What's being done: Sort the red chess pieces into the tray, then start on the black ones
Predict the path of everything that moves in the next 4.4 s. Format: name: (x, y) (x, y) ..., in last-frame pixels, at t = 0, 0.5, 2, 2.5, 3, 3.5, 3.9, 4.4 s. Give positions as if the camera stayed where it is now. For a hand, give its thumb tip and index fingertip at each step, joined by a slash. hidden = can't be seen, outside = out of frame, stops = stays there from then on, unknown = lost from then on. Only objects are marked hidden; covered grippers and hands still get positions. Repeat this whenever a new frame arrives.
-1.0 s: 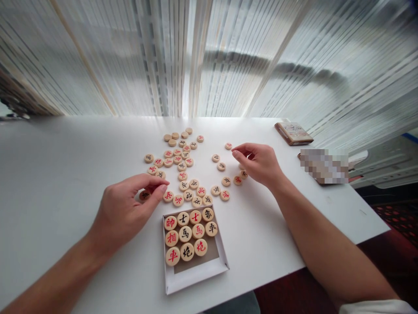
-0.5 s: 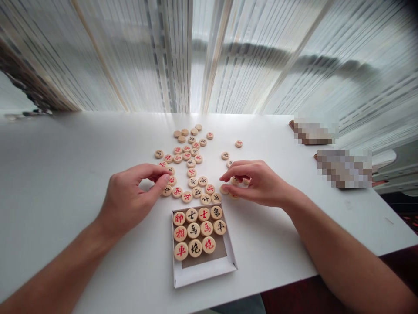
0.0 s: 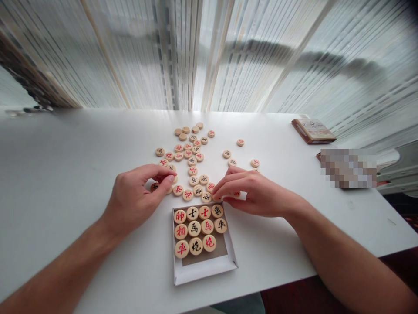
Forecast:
round wooden chess piece with black character: (217, 198) (222, 197) (209, 211) (204, 209) (207, 213) (210, 217) (212, 219) (210, 215)
left hand: (173, 177)/(173, 177) (174, 177)/(174, 177) (206, 217)/(208, 214) (199, 211)/(206, 201) (209, 223)/(214, 199) (211, 232)/(225, 215) (210, 230)/(224, 209) (206, 223)/(220, 201)
right hand: (225, 199)/(214, 204) (228, 200)/(215, 202) (206, 222)/(211, 210) (201, 235)/(213, 215) (205, 225)/(206, 210) (204, 243)/(218, 226) (209, 241)/(219, 224) (207, 230)/(214, 215)

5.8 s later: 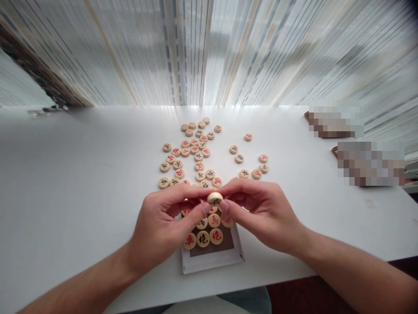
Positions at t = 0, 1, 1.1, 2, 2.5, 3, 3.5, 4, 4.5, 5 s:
round wooden chess piece with black character: (215, 200) (215, 200) (215, 201) (215, 206) (220, 212) (217, 212) (219, 213) (219, 208) (217, 205) (215, 213)
left hand: (211, 207)/(219, 194) (212, 210)/(213, 192) (211, 210)/(213, 194) (217, 217)/(219, 195) (218, 220)/(228, 203) (218, 213)/(227, 203) (222, 213)/(233, 202) (216, 214)/(228, 200) (216, 210)/(222, 197) (212, 212)/(234, 198)
right hand: (213, 212)/(211, 201) (219, 201)/(209, 190) (218, 203)/(207, 191) (216, 210)/(219, 213) (213, 224)/(222, 217) (213, 224)/(219, 216) (215, 223)/(219, 213) (217, 217)/(219, 209) (219, 207)/(220, 207) (214, 231)/(218, 209)

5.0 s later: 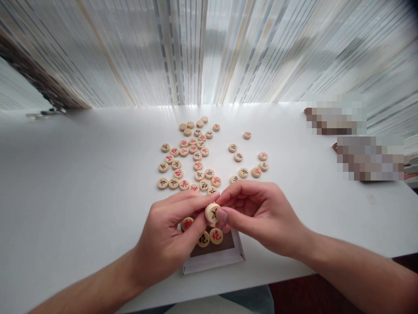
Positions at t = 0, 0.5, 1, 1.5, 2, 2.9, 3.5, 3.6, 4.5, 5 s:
round wooden chess piece with black character: (213, 214) (216, 208) (216, 207) (235, 241) (230, 240) (229, 235) stops
left hand: (211, 213)/(232, 197) (219, 211)/(221, 194) (217, 209)/(217, 200) (190, 181)/(193, 193) (193, 185)/(196, 198) (194, 186)/(197, 199) (174, 168)/(178, 177) stops
right hand: (212, 232)/(217, 209) (219, 208)/(215, 206) (215, 213)/(211, 202) (240, 245)/(233, 242) (235, 245)/(228, 244) (236, 240)/(231, 246) (229, 182)/(228, 187) (222, 180)/(221, 183) (214, 192)/(221, 193) (216, 186)/(220, 193)

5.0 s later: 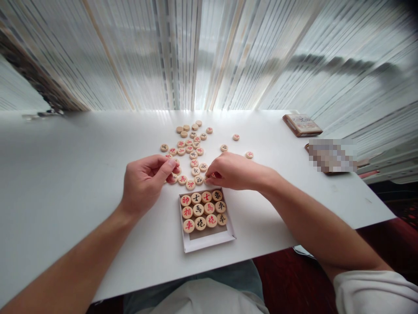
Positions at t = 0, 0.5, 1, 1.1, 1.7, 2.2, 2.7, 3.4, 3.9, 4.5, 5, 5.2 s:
round wooden chess piece with black character: (208, 181) (210, 174) (199, 178) (198, 180) (199, 180) (201, 181) (200, 182) (199, 178) (199, 179) (201, 179) (205, 183) (202, 183)
left hand: (175, 161)/(179, 169) (178, 164)/(180, 172) (203, 188)/(199, 173) (202, 188)/(200, 174) (202, 189)/(200, 175) (202, 189)/(201, 176) (202, 185)/(201, 182) (206, 188)/(202, 172) (205, 189)/(201, 172) (203, 189)/(202, 174) (203, 191)/(211, 179) (204, 191)/(205, 177)
right hand: (211, 181)/(214, 187) (206, 177)/(213, 177) (198, 182)/(197, 172) (199, 187)/(199, 176) (201, 179)/(200, 174) (200, 182)/(200, 177) (197, 189)/(199, 182) (201, 179)/(195, 168) (200, 196)/(196, 172) (201, 198)/(200, 176) (199, 192)/(202, 183) (199, 184)/(199, 181)

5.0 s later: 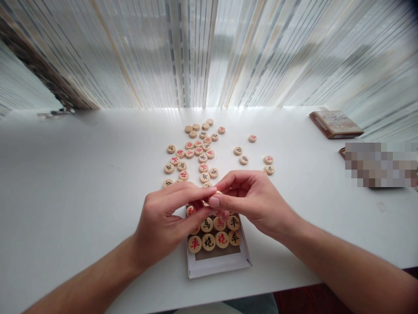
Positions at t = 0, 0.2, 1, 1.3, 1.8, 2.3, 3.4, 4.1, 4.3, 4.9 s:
round wooden chess piece with black character: (216, 198) (212, 197) (213, 197) (212, 194) (215, 201) (210, 192) (211, 187) (210, 187) (210, 188) (211, 194)
left hand: (213, 206)/(224, 193) (214, 206)/(217, 189) (213, 207)/(216, 190) (211, 206)/(212, 186) (212, 209)/(221, 193) (209, 200)/(212, 184) (209, 197)/(207, 185) (208, 191)/(216, 183) (206, 190)/(216, 186) (208, 192)/(213, 184)
right hand: (208, 211)/(213, 196) (209, 200)/(208, 194) (208, 204)/(209, 194) (211, 211)/(207, 189) (211, 220)/(212, 198) (211, 201)/(207, 180) (213, 192)/(205, 177) (214, 194)/(208, 178) (212, 204)/(210, 182) (206, 203)/(213, 192)

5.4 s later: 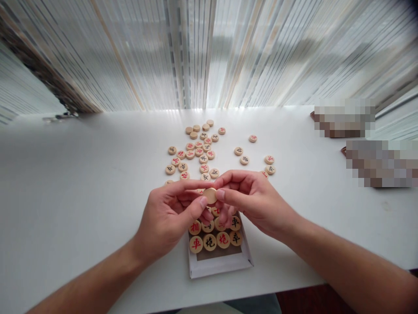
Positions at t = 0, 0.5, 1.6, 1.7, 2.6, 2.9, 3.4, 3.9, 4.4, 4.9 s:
round wooden chess piece with black character: (210, 196) (210, 194) (215, 199) (215, 200) (213, 198) (210, 193) (209, 193) (207, 195) (216, 201) (251, 235)
left hand: (211, 199)/(216, 189) (216, 204)/(216, 185) (220, 215)/(221, 190) (220, 215)/(222, 191) (215, 213)/(219, 188) (211, 205)/(214, 182) (214, 201)/(215, 185) (209, 196)/(218, 186) (201, 193)/(215, 183) (191, 190)/(208, 182)
right hand: (207, 201)/(213, 192) (210, 212)/(214, 192) (209, 215)/(215, 202) (208, 218)/(216, 203) (211, 196)/(213, 200) (210, 198)/(205, 192) (211, 199)/(205, 192) (212, 204)/(204, 192) (215, 210)/(217, 200) (254, 242)/(253, 235)

